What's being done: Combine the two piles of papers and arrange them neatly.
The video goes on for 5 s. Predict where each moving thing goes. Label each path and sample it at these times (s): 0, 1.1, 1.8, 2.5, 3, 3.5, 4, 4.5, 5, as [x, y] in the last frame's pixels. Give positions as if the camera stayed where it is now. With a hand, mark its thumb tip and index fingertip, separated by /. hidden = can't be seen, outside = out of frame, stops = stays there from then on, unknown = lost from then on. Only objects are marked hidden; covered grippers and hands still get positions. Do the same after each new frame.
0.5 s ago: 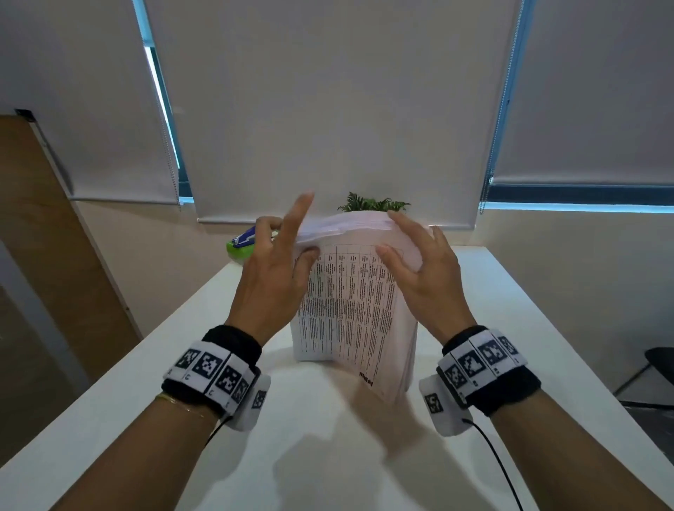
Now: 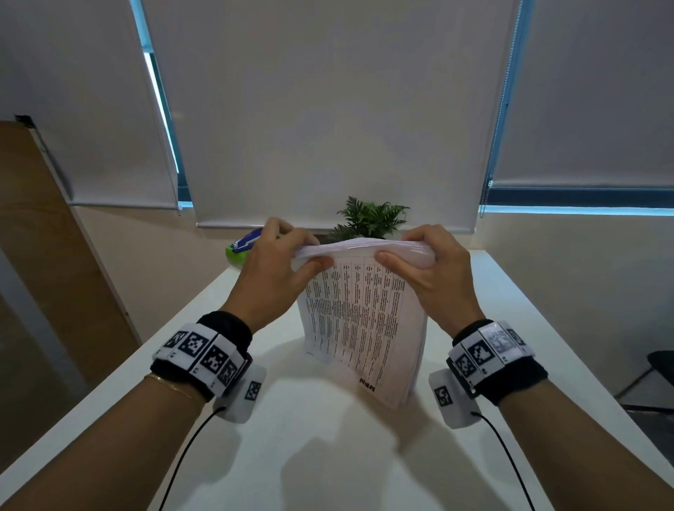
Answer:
stack of printed white papers: [361, 313] [349, 305] [346, 309] [351, 309] [349, 337] [348, 356] stops
left hand: [330, 262]/[321, 251] [330, 282]/[319, 268] [321, 250]/[296, 231] [330, 299]/[326, 291] [332, 312]/[323, 308] [323, 352]/[310, 350] [312, 371]/[305, 334] [290, 388]/[287, 387] [347, 307]/[337, 284]
right hand: [382, 256]/[398, 246] [369, 290]/[379, 280] [394, 245]/[412, 225] [373, 303]/[380, 300] [366, 320]/[376, 314] [370, 339]/[398, 329] [387, 376]/[386, 346] [416, 395]/[410, 375] [362, 320]/[367, 304]

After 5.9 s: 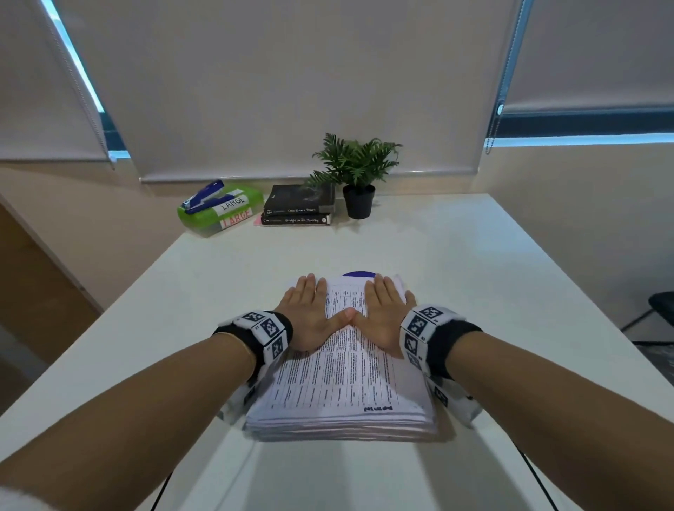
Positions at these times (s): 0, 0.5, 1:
left hand: [348, 312]/[320, 280] [334, 317]/[312, 296] [343, 364]/[311, 324]
right hand: [350, 308]/[371, 281] [357, 313]/[370, 277] [349, 363]/[378, 326]

